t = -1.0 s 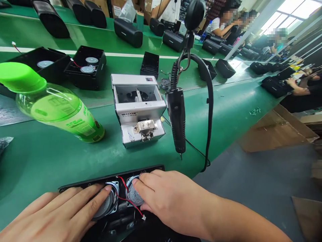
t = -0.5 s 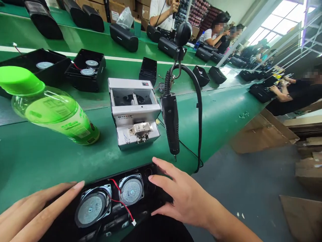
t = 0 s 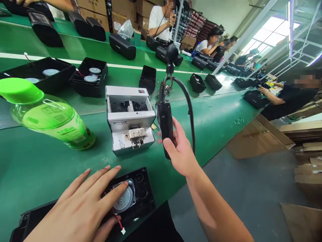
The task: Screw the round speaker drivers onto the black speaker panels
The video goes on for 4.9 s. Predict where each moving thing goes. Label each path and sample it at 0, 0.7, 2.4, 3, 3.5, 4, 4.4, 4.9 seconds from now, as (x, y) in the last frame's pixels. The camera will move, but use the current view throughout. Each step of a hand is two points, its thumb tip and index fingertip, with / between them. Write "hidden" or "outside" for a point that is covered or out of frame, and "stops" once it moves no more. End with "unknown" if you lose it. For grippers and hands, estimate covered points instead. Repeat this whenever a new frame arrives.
black electric screwdriver: (166, 126) (225, 113) (189, 155) (190, 157) (165, 169) (153, 177) hidden (174, 93)
black speaker panel with two round drivers: (101, 209) (101, 205) (99, 212) (100, 213) (97, 215) (102, 209) (103, 209) (99, 211)
right hand: (162, 140)/(170, 117) (265, 111)/(191, 105) (181, 157)/(148, 149) (174, 157)/(140, 153) (171, 199)/(125, 167) (158, 223)/(120, 166) unknown

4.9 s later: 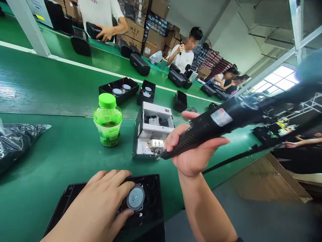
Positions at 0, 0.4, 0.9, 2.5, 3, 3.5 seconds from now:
black electric screwdriver: (209, 126) (229, 138) (223, 136) outside (268, 204) hidden
black speaker panel with two round drivers: (111, 207) (109, 206) (110, 205) hidden (209, 214) (159, 233)
right hand: (234, 135)/(183, 117) (268, 153)/(201, 120) (255, 148)/(194, 123) unknown

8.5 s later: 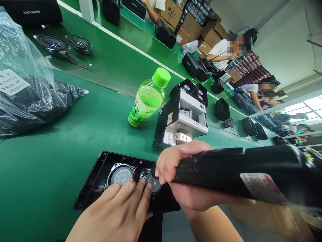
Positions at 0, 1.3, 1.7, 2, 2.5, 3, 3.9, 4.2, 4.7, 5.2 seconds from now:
black electric screwdriver: (229, 173) hidden (311, 146) (266, 133) hidden outside hidden outside outside (268, 128)
black speaker panel with two round drivers: (128, 183) hidden hidden hidden (137, 185) (139, 184) (137, 188) (135, 190) (133, 185) (134, 186)

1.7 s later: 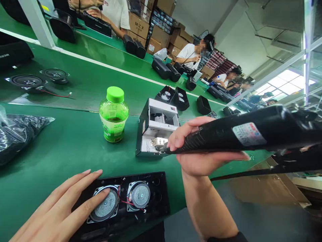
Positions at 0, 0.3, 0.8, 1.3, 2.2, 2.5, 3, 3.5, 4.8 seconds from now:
black electric screwdriver: (226, 133) (209, 126) hidden outside hidden outside (275, 155) (212, 120) (168, 157)
black speaker panel with two round drivers: hidden hidden (124, 202) (127, 200) (123, 205) (117, 209) (122, 203) (123, 204) (123, 207)
right hand: (277, 154)/(191, 124) (260, 134)/(193, 116) unknown

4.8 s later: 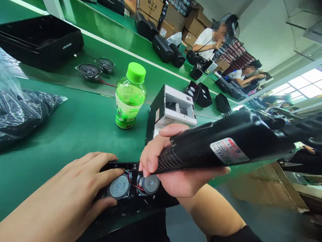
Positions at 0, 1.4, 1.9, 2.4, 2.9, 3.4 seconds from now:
black electric screwdriver: (209, 146) hidden (270, 116) (256, 162) hidden hidden
left hand: (107, 189)/(121, 175) (106, 184)/(115, 171) unknown

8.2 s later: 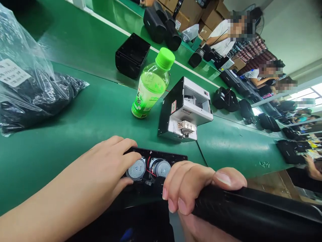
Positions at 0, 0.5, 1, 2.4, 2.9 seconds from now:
black electric screwdriver: (241, 210) (228, 208) hidden outside (293, 113)
right hand: (229, 188)/(213, 183) (222, 186)/(210, 184) unknown

